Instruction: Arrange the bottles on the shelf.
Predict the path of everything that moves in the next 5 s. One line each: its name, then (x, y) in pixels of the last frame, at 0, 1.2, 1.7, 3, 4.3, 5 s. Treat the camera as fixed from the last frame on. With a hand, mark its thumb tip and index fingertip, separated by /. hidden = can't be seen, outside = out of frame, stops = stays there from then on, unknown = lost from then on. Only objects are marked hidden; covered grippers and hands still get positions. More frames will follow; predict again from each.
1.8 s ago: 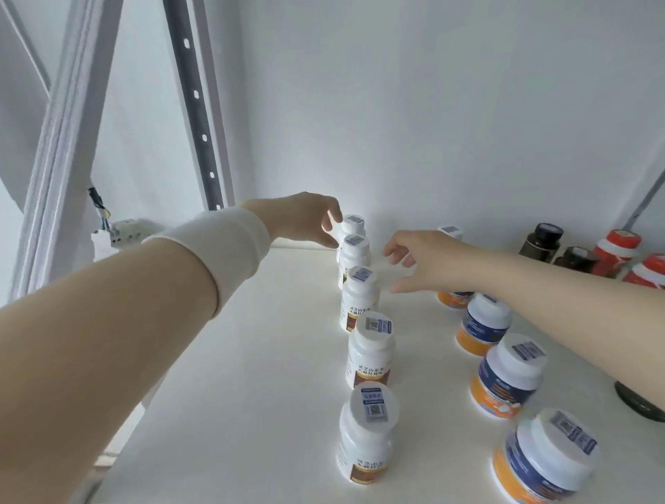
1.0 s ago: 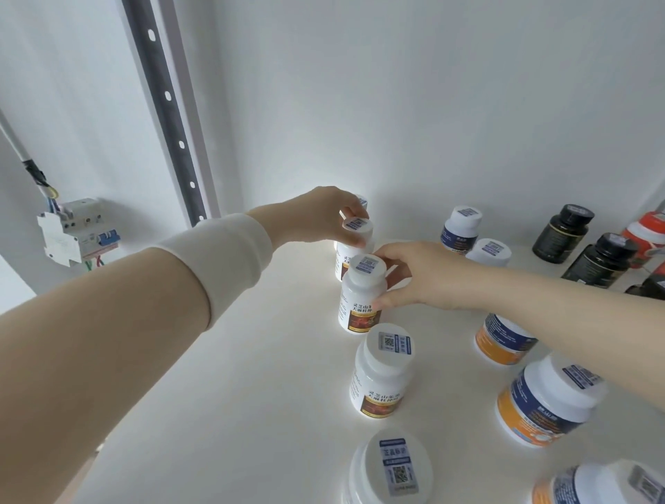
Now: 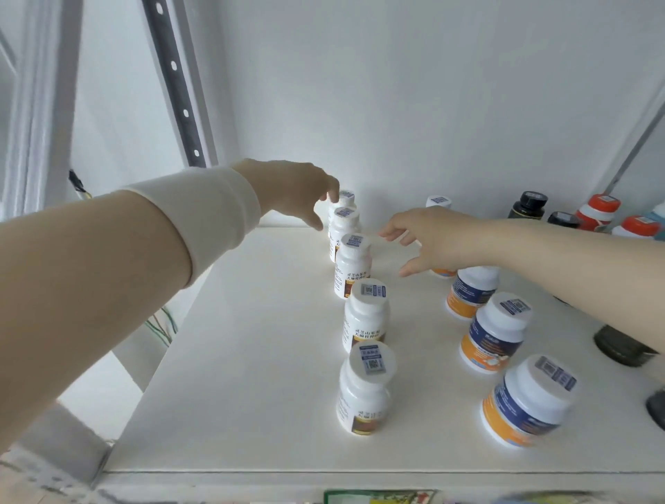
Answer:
white bottle with brown label: (352, 265) (352, 264) (354, 266) (387, 292) stops
white bottle with brown label: (366, 315) (367, 307) (366, 311) (381, 331) stops
white bottle with navy and orange label: (444, 272) (444, 272) (444, 272) (444, 272) (467, 273) (471, 293)
white bottle with navy and orange label: (472, 291) (472, 291) (472, 291) (472, 291) (490, 319) (494, 335)
left hand: (325, 226)/(335, 197) (358, 264)/(356, 239) (352, 266)/(362, 247) (461, 274)/(461, 239) (483, 287)/(463, 256) (525, 229)/(519, 207)
right hand: (394, 273)/(376, 233) (361, 331)/(357, 288) (360, 335)/(362, 296) (539, 336)/(503, 279) (510, 350)/(483, 298) (635, 246)/(605, 213)

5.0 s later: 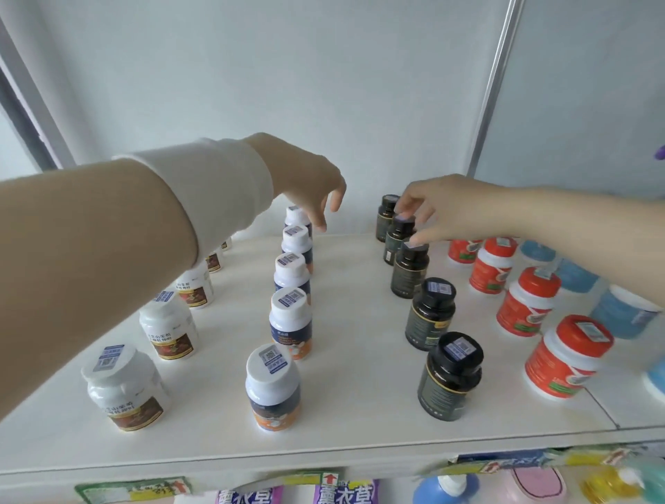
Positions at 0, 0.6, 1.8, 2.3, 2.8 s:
black bottle with gold trim: (430, 313) (430, 313) (426, 307) (424, 307) (416, 311)
left hand: (327, 230)/(333, 210) (395, 258)/(398, 233) (413, 262)/(417, 240) (414, 263)/(415, 239) (451, 221)/(454, 199)
right hand: (405, 240)/(392, 212) (478, 281)/(448, 253) (432, 328)/(423, 289) (432, 328)/(420, 287) (534, 236)/(518, 214)

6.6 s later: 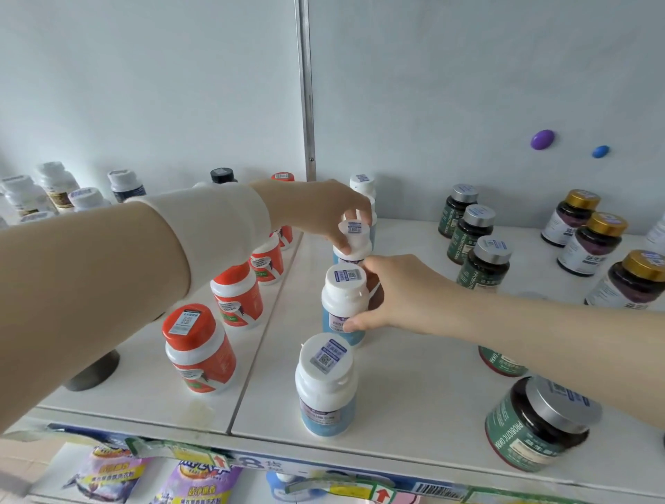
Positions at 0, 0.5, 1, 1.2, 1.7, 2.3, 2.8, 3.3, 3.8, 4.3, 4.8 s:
white bottle with light blue label: hidden (350, 245) (364, 267) stops
white bottle with light blue label: (345, 301) (341, 303) (359, 322) stops
green bottle with silver cap: (504, 358) (504, 358) (504, 358) (504, 358) (504, 358) (505, 323) (505, 332) stops
right hand: (333, 325)/(345, 285) (331, 328)/(342, 286) (547, 246)/(534, 215) (621, 267)/(593, 234) (544, 357)/(525, 288) (502, 355)/(496, 293) (593, 303)/(565, 248) outside outside outside outside

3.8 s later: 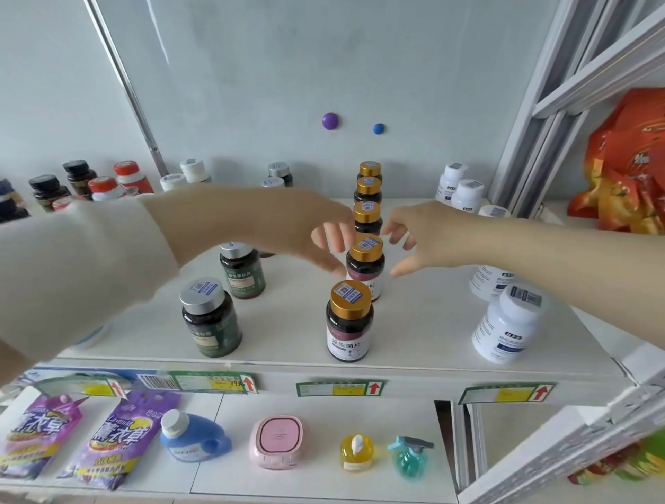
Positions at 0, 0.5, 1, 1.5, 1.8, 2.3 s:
dark bottle with gold cap: (349, 320) (361, 320) (366, 321) stops
dark bottle with gold cap: (365, 264) (367, 256) (365, 255) (390, 280) stops
left hand: (354, 274)/(363, 248) (368, 321)/(376, 278) (379, 325)/(384, 273) (401, 218)/(396, 198) (468, 247)/(462, 224) (517, 260)/(509, 222)
right hand: (383, 273)/(378, 231) (362, 278)/(366, 243) (362, 279)/(364, 243) (469, 239)/(462, 200) (569, 280)/(554, 237) (525, 368)/(524, 306)

